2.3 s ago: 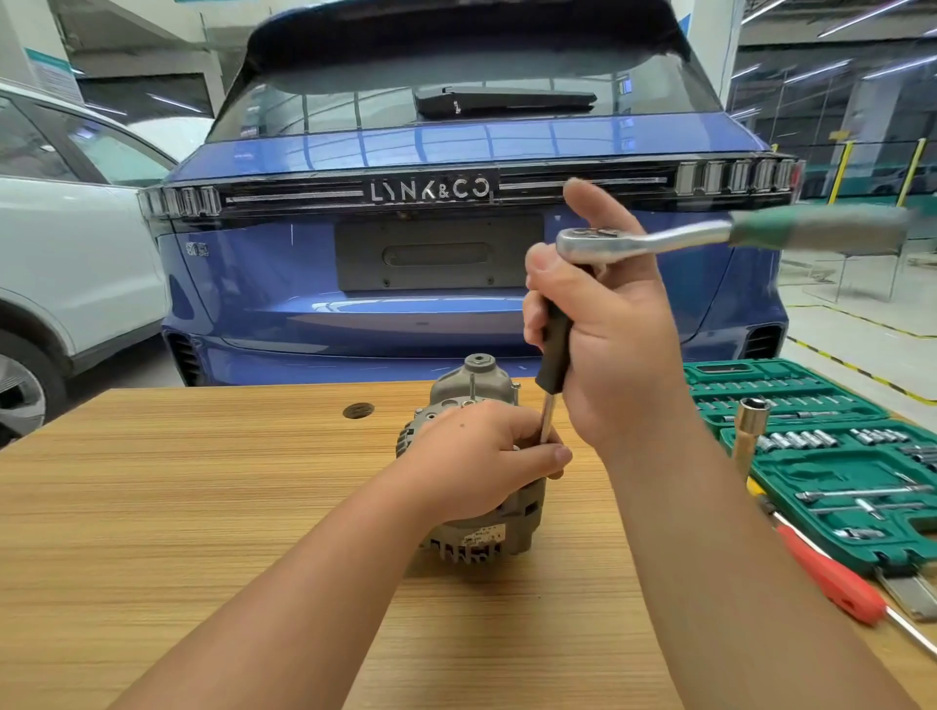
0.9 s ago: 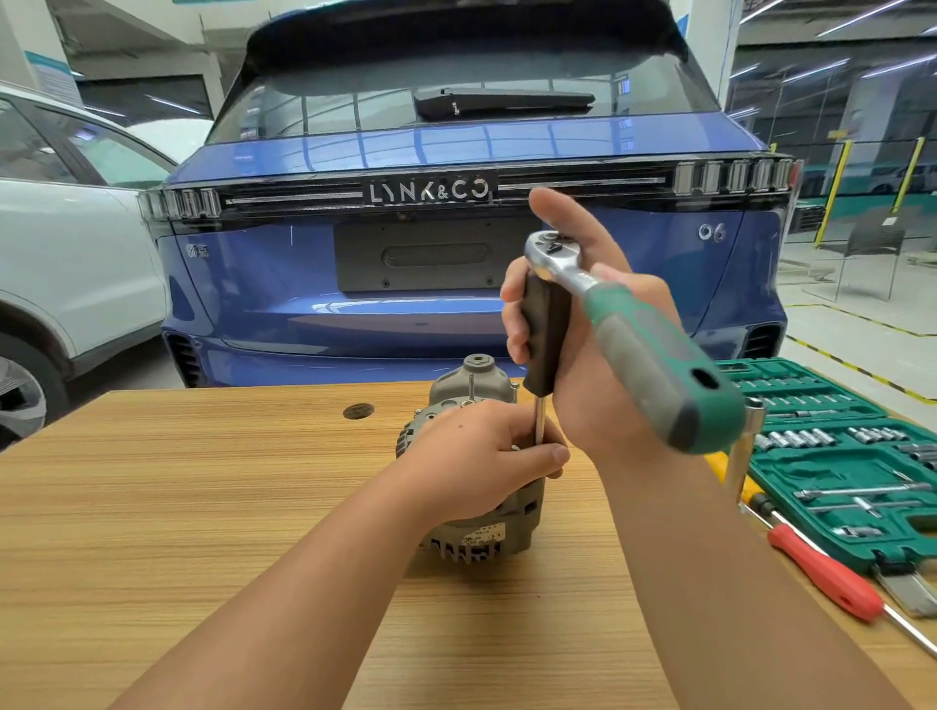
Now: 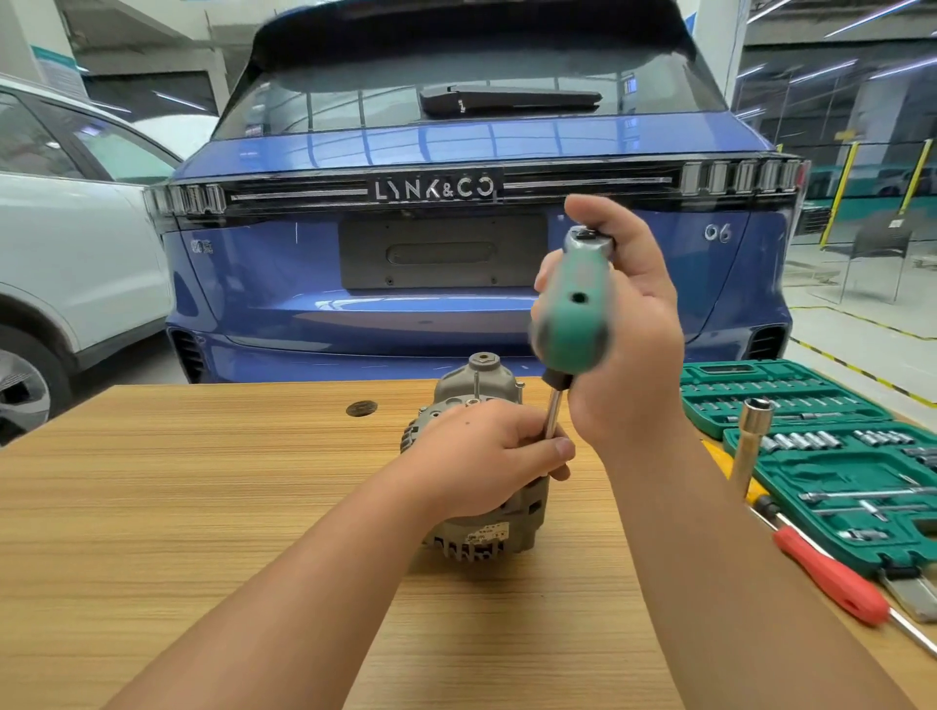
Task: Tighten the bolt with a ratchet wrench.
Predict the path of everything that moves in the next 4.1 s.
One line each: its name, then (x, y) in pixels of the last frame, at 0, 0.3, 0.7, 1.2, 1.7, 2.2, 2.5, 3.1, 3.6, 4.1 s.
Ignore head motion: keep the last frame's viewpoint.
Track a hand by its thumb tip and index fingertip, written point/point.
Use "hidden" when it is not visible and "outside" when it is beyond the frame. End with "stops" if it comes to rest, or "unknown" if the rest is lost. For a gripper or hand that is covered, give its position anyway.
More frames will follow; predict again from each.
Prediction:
green-handled ratchet wrench with black socket driver: (586, 249) (570, 244) (603, 246) (585, 253) (591, 244) (557, 250) (616, 244) (579, 251) (619, 246) (571, 254)
right hand: (572, 269)/(559, 210) (583, 223)/(562, 217) (546, 256)/(567, 202) (605, 228)/(553, 201) (537, 259)/(567, 202) (571, 238)/(540, 209) (555, 247)/(568, 247) (591, 248)/(547, 196) (563, 251)/(589, 195) (579, 239)/(544, 186)

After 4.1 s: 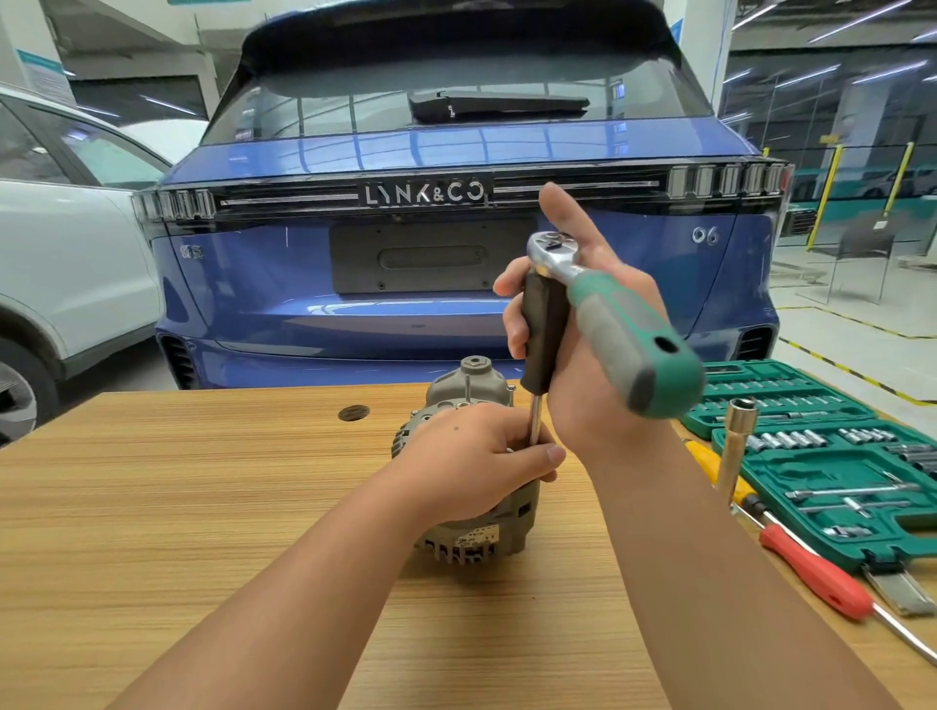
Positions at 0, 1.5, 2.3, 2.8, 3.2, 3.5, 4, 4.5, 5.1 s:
green-handled ratchet wrench with black socket driver: (556, 259) (593, 249) (580, 248) (556, 257) (561, 259) (582, 250) (571, 258) (602, 249) (579, 260)
right hand: (564, 244)/(529, 193) (536, 262)/(554, 215) (533, 242)/(534, 273) (525, 272)/(520, 209) (551, 232)/(538, 241) (524, 267)/(542, 219) (573, 254)/(537, 200) (536, 253)/(536, 240) (561, 277)/(544, 202)

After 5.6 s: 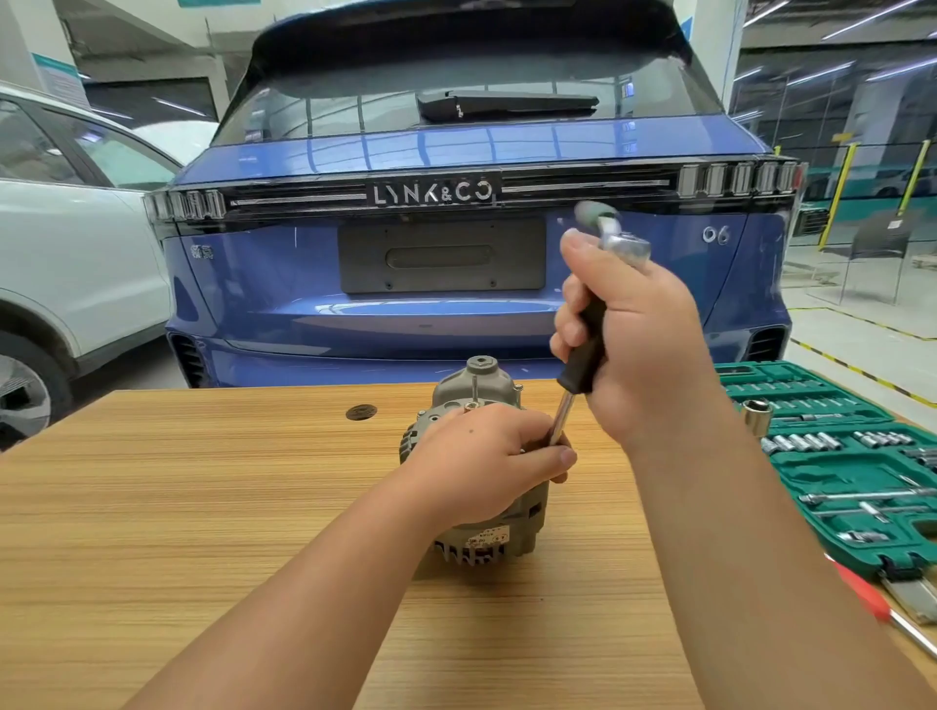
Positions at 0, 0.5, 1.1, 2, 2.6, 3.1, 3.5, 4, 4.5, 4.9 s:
green-handled ratchet wrench with black socket driver: (624, 250) (579, 255) (602, 251) (563, 253) (607, 250) (581, 258) (601, 250) (577, 256) (548, 261) (611, 254)
right hand: (564, 243)/(566, 246) (547, 271)/(551, 196) (553, 241)/(556, 267) (568, 232)/(553, 216) (539, 279)/(572, 239) (575, 262)/(545, 199) (553, 239)/(553, 270) (526, 272)/(548, 201) (542, 247)/(532, 226) (549, 260)/(579, 189)

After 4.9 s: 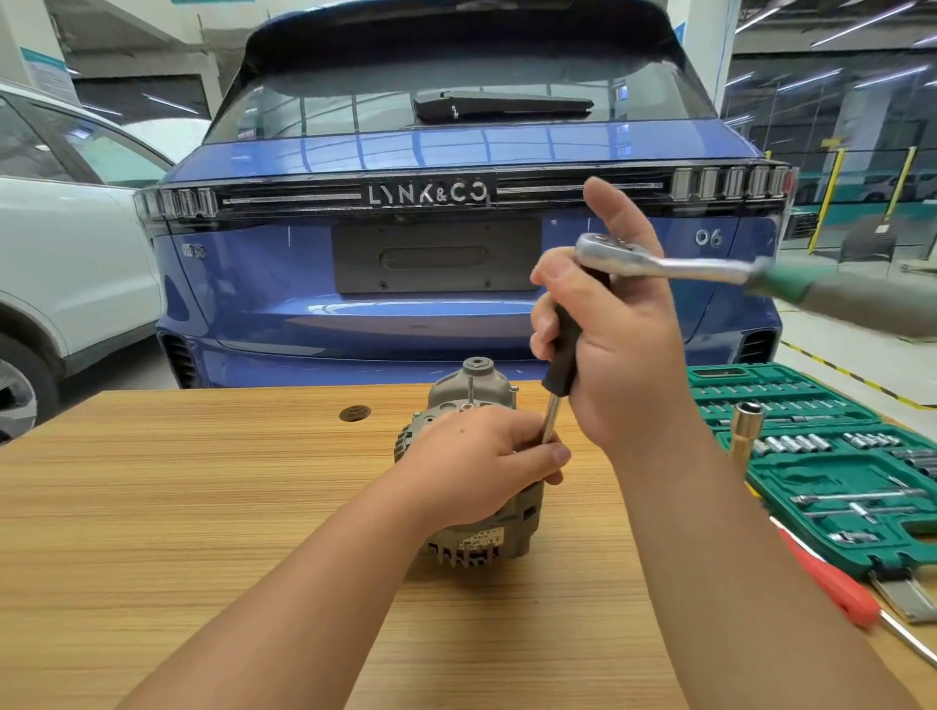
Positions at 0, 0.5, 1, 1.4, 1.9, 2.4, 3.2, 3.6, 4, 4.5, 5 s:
green-handled ratchet wrench with black socket driver: (608, 256) (547, 261) (612, 254) (588, 264) (622, 251) (625, 254) (615, 282) (604, 200) (576, 204) (566, 214) (540, 231)
gray metal alternator: (471, 470) (471, 470) (471, 470) (471, 470) (477, 471) (485, 476) (491, 471) (493, 476) (488, 476) (481, 484) (481, 484)
left hand: (562, 440)/(557, 475) (565, 445)/(555, 472) (568, 443)/(561, 474) (550, 427)/(563, 410) (518, 409)/(482, 385) (527, 429)/(499, 432) (523, 406)/(493, 397) (528, 417)/(507, 406) (527, 414)/(506, 403) (550, 418)/(549, 407) (563, 379)/(546, 389)
right hand: (546, 262)/(577, 191) (565, 257)/(521, 210) (538, 250)/(539, 239) (527, 254)/(550, 214) (559, 235)/(581, 195) (569, 214)/(563, 215) (606, 264)/(587, 307) (597, 181)/(581, 219) (571, 191)/(560, 226) (545, 174)/(527, 151) (539, 192)/(502, 209)

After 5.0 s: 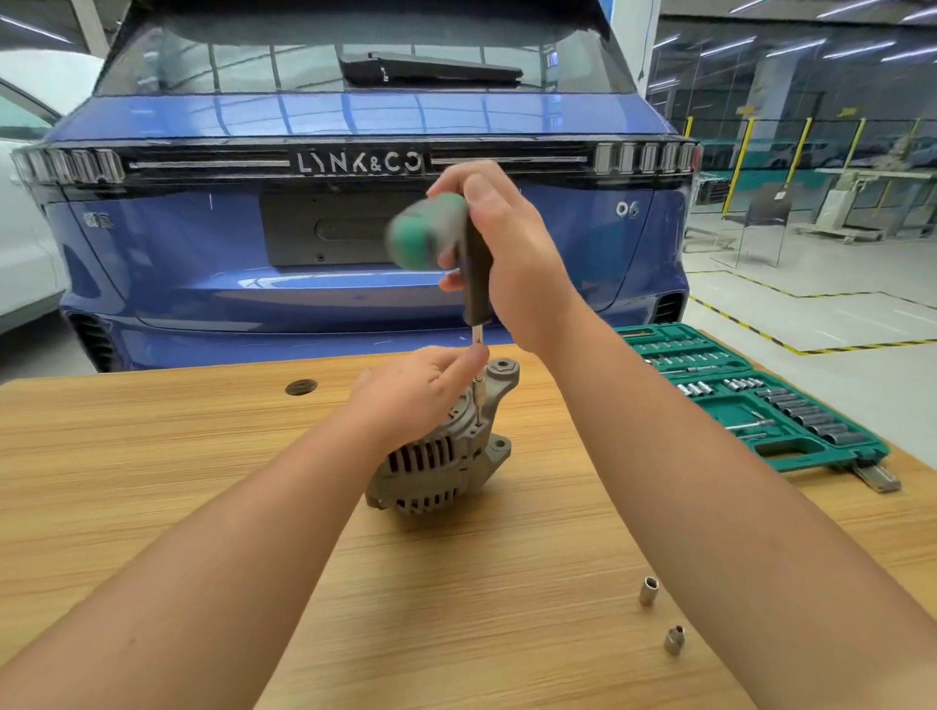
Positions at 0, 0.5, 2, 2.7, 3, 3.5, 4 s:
green-handled ratchet wrench with black socket driver: (468, 220) (493, 201) (450, 204) (442, 210) (482, 207) (455, 207) (453, 209)
left hand: (493, 348)/(482, 356) (500, 423)/(458, 389) (477, 401)/(456, 388) (467, 378)/(458, 403) (461, 387)/(463, 390) (469, 386)/(462, 401) (467, 386)/(458, 401)
right hand: (465, 190)/(433, 204) (486, 162)/(472, 178) (439, 197)/(430, 205) (447, 190)/(407, 190) (438, 196)/(472, 178) (444, 194)/(450, 196) (462, 223)/(420, 174)

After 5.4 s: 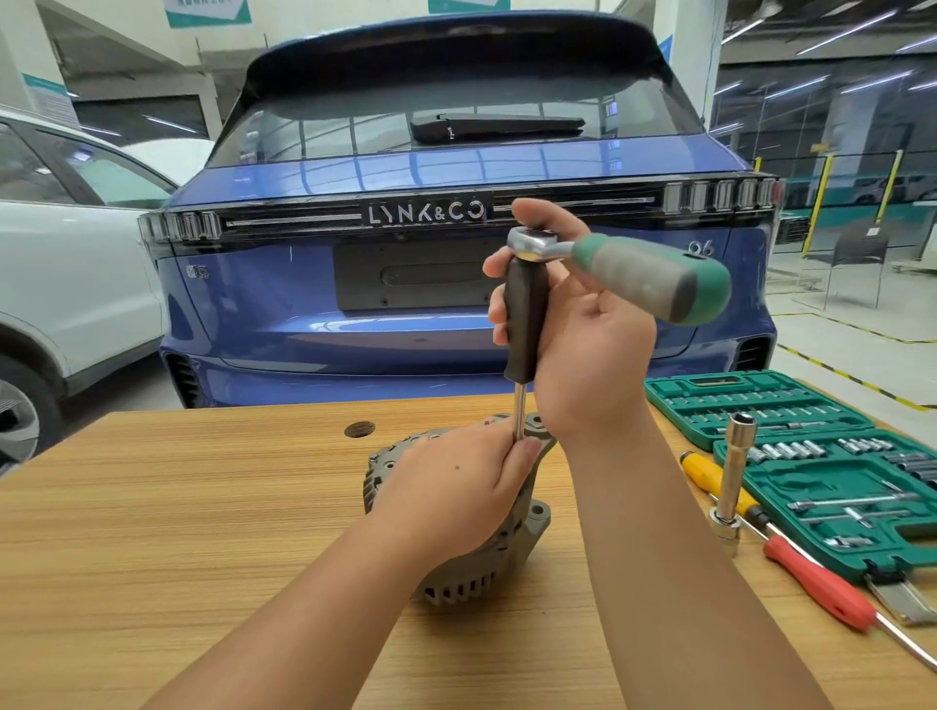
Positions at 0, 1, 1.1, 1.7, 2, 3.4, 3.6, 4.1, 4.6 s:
green-handled ratchet wrench with black socket driver: (534, 246) (532, 258) (518, 254) (558, 247) (540, 250) (532, 257) (532, 252) (540, 251) (557, 257)
left hand: (532, 433)/(508, 476) (530, 427)/(512, 473) (529, 427)/(515, 470) (539, 440)/(529, 471) (537, 437)/(514, 476) (533, 440)/(520, 473) (535, 439)/(530, 460) (531, 441)/(519, 465) (529, 435)/(507, 481)
right hand: (559, 248)/(510, 219) (518, 265)/(506, 213) (520, 267)/(483, 212) (561, 212)/(544, 226) (535, 230)/(554, 230) (532, 281)/(502, 230) (549, 243)/(505, 218) (548, 236)/(503, 241) (516, 263)/(518, 229)

